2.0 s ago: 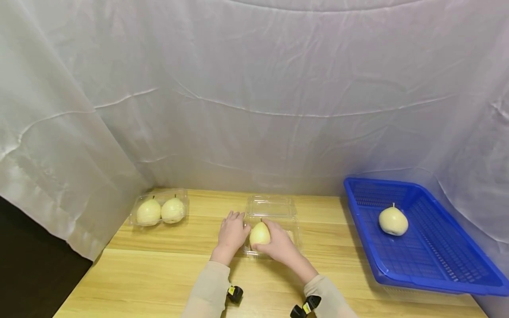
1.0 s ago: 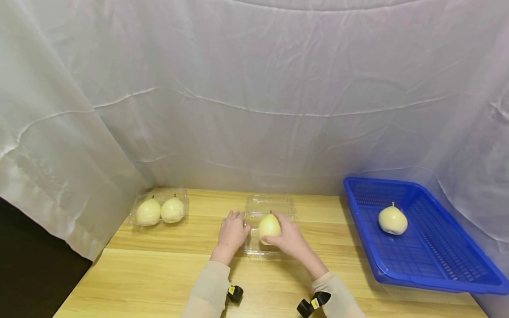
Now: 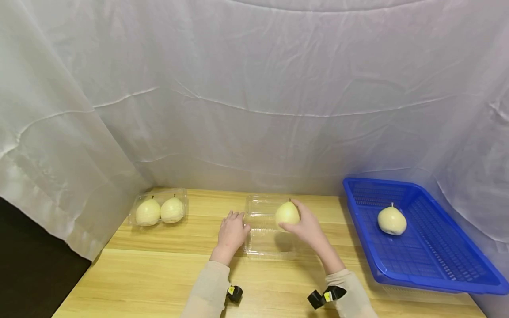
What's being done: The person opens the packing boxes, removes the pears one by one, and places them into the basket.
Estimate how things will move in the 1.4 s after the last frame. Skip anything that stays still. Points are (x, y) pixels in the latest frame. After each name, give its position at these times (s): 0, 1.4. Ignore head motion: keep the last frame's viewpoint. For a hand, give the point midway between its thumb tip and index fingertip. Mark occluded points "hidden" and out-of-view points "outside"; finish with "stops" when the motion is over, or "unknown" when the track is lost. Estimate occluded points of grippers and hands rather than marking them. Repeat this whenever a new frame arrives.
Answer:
yellow pear: (288, 216) (323, 203)
right hand: (287, 211) (325, 197)

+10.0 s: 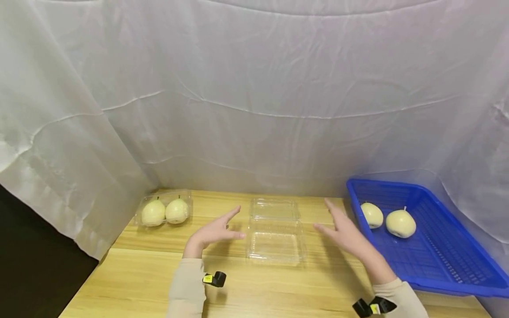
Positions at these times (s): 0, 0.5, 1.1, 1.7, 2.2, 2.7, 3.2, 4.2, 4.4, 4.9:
open clear plastic clamshell box: (275, 235) (276, 235) (297, 227) (313, 229) stops
left hand: (244, 220) (251, 236) (277, 232) (294, 235) (292, 230) (265, 223) (223, 209) (138, 204) (133, 207) unknown
right hand: (322, 211) (303, 247) (320, 241) (335, 237) (330, 234) (300, 224) (250, 228) (201, 214) (197, 210) (198, 208)

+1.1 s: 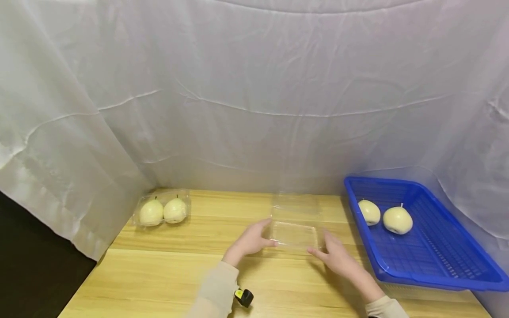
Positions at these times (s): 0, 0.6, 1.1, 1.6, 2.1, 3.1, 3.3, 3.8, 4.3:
open clear plastic clamshell box: (295, 225) (311, 227) stops
closed clear box of two pears: (163, 209) (163, 209) (163, 209) (163, 209) (163, 209) (163, 209) (163, 209) (163, 209) (174, 212)
left hand: (276, 230) (293, 233) (290, 228) (264, 221) (221, 208) (136, 205) (131, 207) unknown
right hand: (318, 238) (333, 235) (328, 231) (299, 222) (248, 227) (199, 213) (195, 209) (196, 207) (211, 213)

